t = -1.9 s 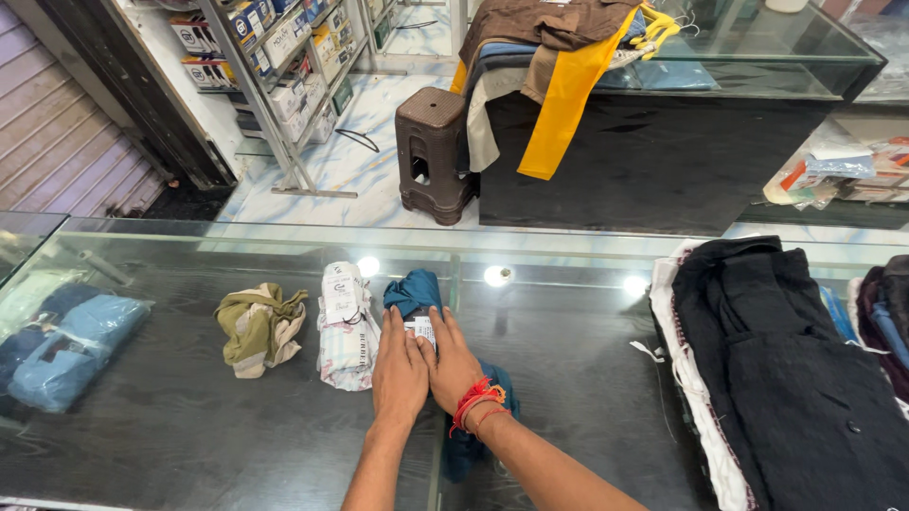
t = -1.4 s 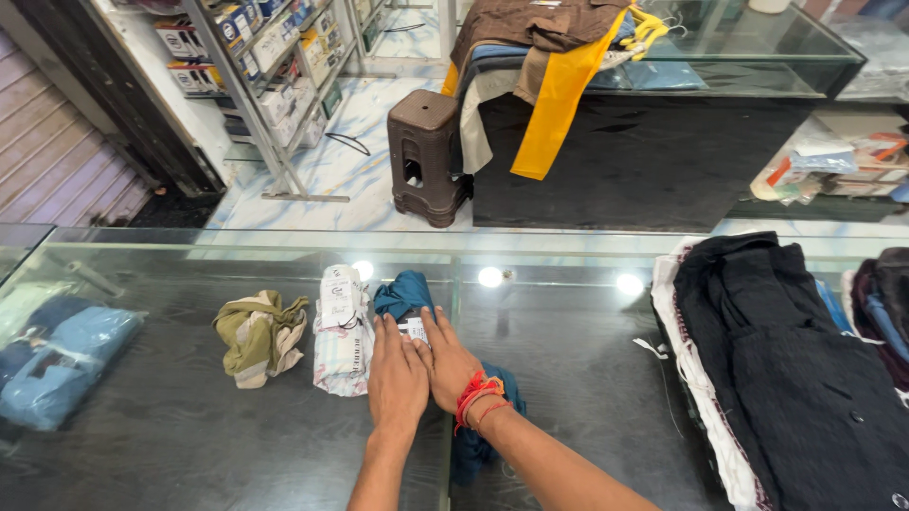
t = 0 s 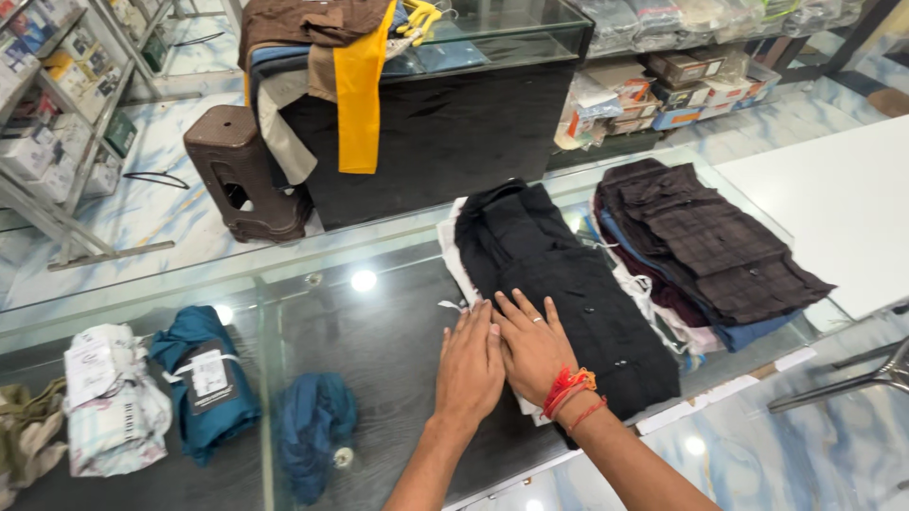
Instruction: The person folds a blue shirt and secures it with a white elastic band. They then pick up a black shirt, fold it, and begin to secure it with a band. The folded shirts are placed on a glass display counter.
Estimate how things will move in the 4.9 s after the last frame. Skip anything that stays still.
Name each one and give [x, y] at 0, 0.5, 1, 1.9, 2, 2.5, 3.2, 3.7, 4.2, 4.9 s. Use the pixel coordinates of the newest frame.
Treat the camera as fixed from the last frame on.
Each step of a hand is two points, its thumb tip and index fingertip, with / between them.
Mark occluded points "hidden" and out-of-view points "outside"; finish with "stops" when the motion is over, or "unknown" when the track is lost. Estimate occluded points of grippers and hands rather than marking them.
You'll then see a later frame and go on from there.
black shirt: [557, 298] [544, 296] [537, 296] [525, 269] [524, 269] [520, 268] [518, 266] [523, 255] [509, 247] [508, 242]
left hand: [492, 329]/[486, 301] [551, 335]/[534, 306] [538, 333]/[523, 299] [535, 308]/[515, 311] [525, 299]/[500, 296] [505, 296]/[490, 292] [499, 296]/[480, 289] [543, 304]/[535, 312] [523, 278]/[513, 301] [506, 266]/[500, 297]
right hand: [498, 337]/[491, 305] [546, 351]/[541, 304] [589, 416]/[543, 323] [542, 316]/[536, 303] [535, 314]/[529, 299] [521, 306]/[529, 279] [571, 330]/[539, 297] [558, 319]/[546, 301] [540, 306]/[532, 284] [538, 321]/[524, 265]

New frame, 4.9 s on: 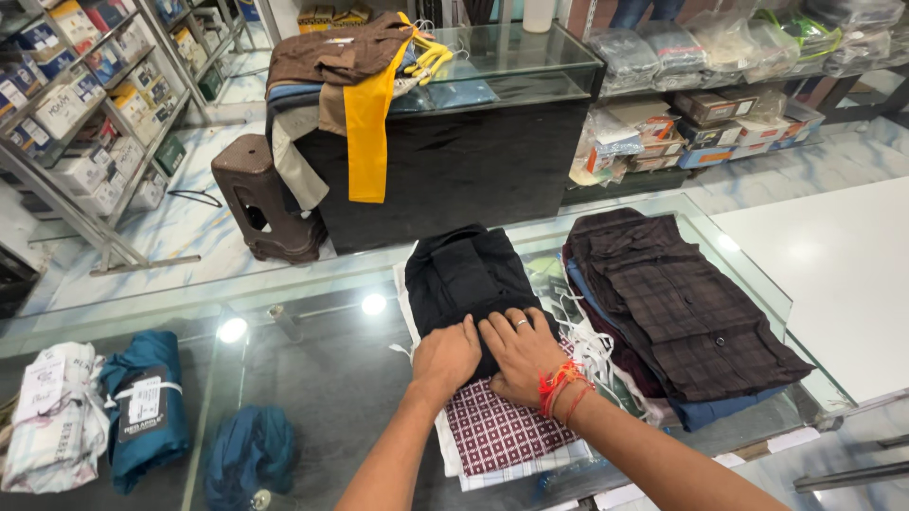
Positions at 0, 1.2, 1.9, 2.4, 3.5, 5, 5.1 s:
left hand: [469, 316]/[464, 347] [465, 304]/[461, 325] [469, 306]/[458, 304] [451, 284]/[447, 302] [455, 279]/[444, 266] [449, 314]/[434, 320] [424, 300]/[433, 301]
right hand: [496, 378]/[484, 317] [485, 360]/[475, 300] [475, 333]/[478, 300] [460, 346]/[457, 281] [458, 322]/[455, 262] [496, 274]/[494, 280] [492, 277]/[485, 285]

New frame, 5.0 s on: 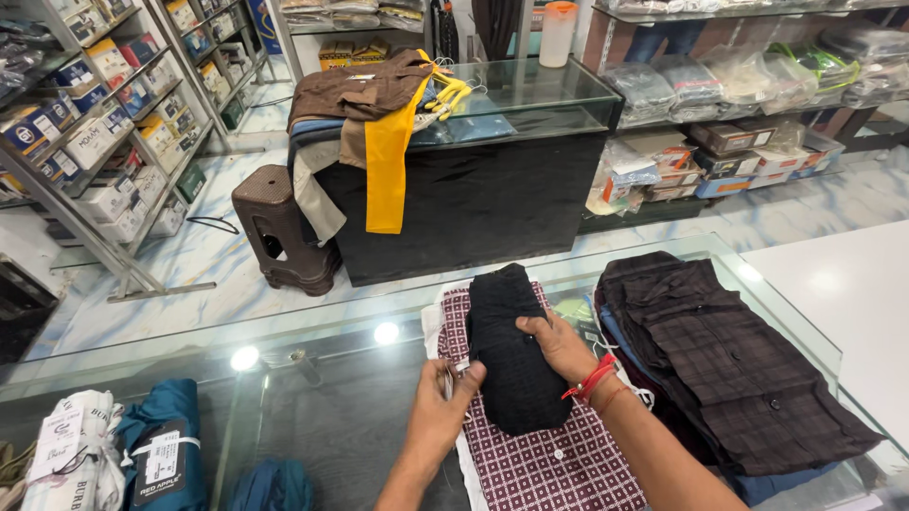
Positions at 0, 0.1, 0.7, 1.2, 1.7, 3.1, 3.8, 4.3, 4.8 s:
black shirt: [513, 349] [510, 354] [504, 366] [479, 373] [449, 398] [402, 424] [396, 423] [403, 427] [408, 420]
white band: [417, 400] [417, 400] hidden hidden hidden [439, 388] [470, 415] [492, 434] [510, 437]
left hand: [477, 366]/[460, 369] [451, 350]/[458, 349] [489, 361]/[462, 331] [471, 365]/[432, 339] [442, 391]/[403, 371] [388, 433]/[401, 414] [373, 435]/[403, 419] [400, 434]/[396, 407] [419, 417]/[397, 406]
right hand: [524, 320]/[520, 324] [519, 323]/[510, 330] [519, 329]/[492, 341] [511, 325]/[483, 338] [458, 382]/[441, 376] [445, 385]/[436, 375] [426, 393]/[428, 386] [448, 400]/[460, 411] [448, 396]/[452, 396]

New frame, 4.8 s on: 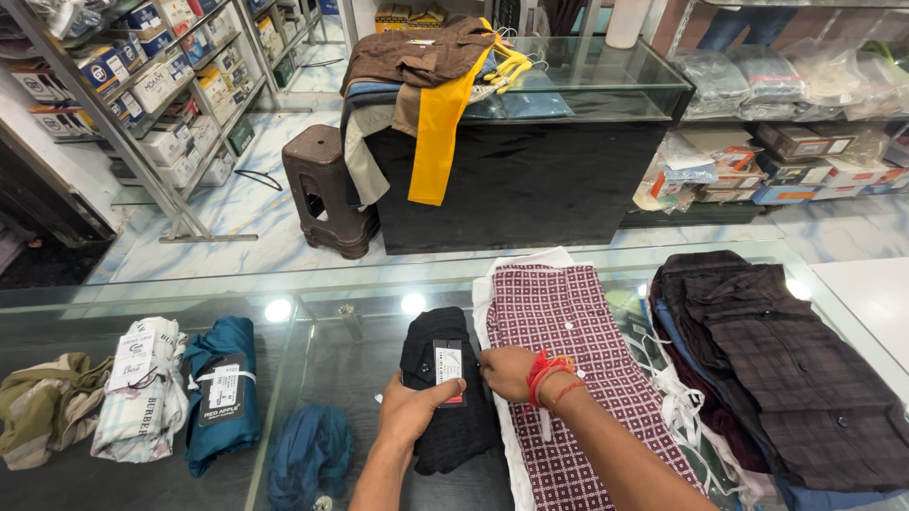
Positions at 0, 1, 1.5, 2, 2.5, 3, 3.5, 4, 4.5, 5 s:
black shirt: [447, 387] [467, 384] stops
white band: [544, 419] [393, 400] [407, 372] [445, 345] [446, 344] [451, 345] [460, 347] [461, 344] [446, 355] [457, 353]
left hand: [459, 386]/[435, 373] [494, 389]/[433, 369] [481, 378]/[426, 345] [441, 360]/[437, 329] [449, 363]/[445, 313] [454, 359]/[449, 351] [444, 359]/[443, 351] [448, 357]/[448, 351] stops
right hand: [485, 371]/[488, 372] [465, 363]/[455, 355] [451, 366]/[439, 358] [454, 360]/[444, 348] [459, 353]/[450, 352] [465, 340]/[458, 349] [478, 324]/[470, 337] [473, 321]/[469, 335] [457, 361]/[454, 356] [456, 363]/[464, 358]

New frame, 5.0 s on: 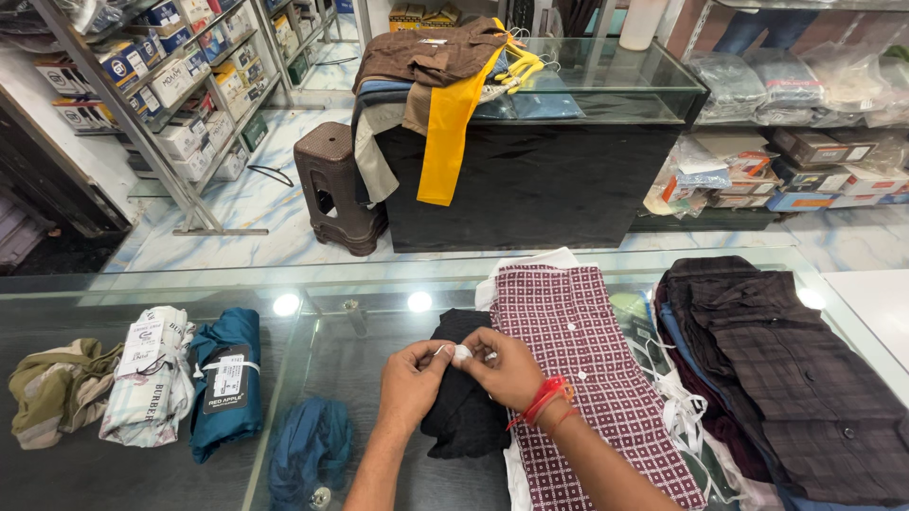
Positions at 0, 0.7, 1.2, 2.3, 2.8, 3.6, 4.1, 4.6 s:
right hand: [458, 362]/[466, 357] [459, 363]/[461, 361] [456, 353]/[455, 350] [479, 344]/[479, 335] [465, 365]/[464, 361] [464, 364]/[476, 362] [469, 344]/[463, 356] [474, 342]/[475, 357]

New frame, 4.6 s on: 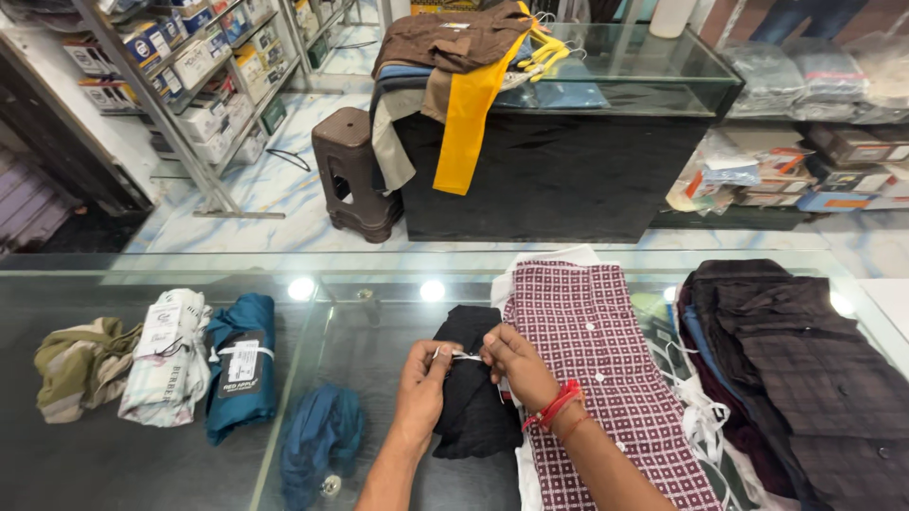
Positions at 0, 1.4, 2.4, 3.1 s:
left hand: [447, 347]/[455, 351] [446, 342]/[448, 351] [459, 361]/[467, 355] [464, 358]/[456, 347]
right hand: [488, 338]/[488, 353] [473, 344]/[474, 360] [475, 352]/[468, 347] [471, 367]/[466, 356]

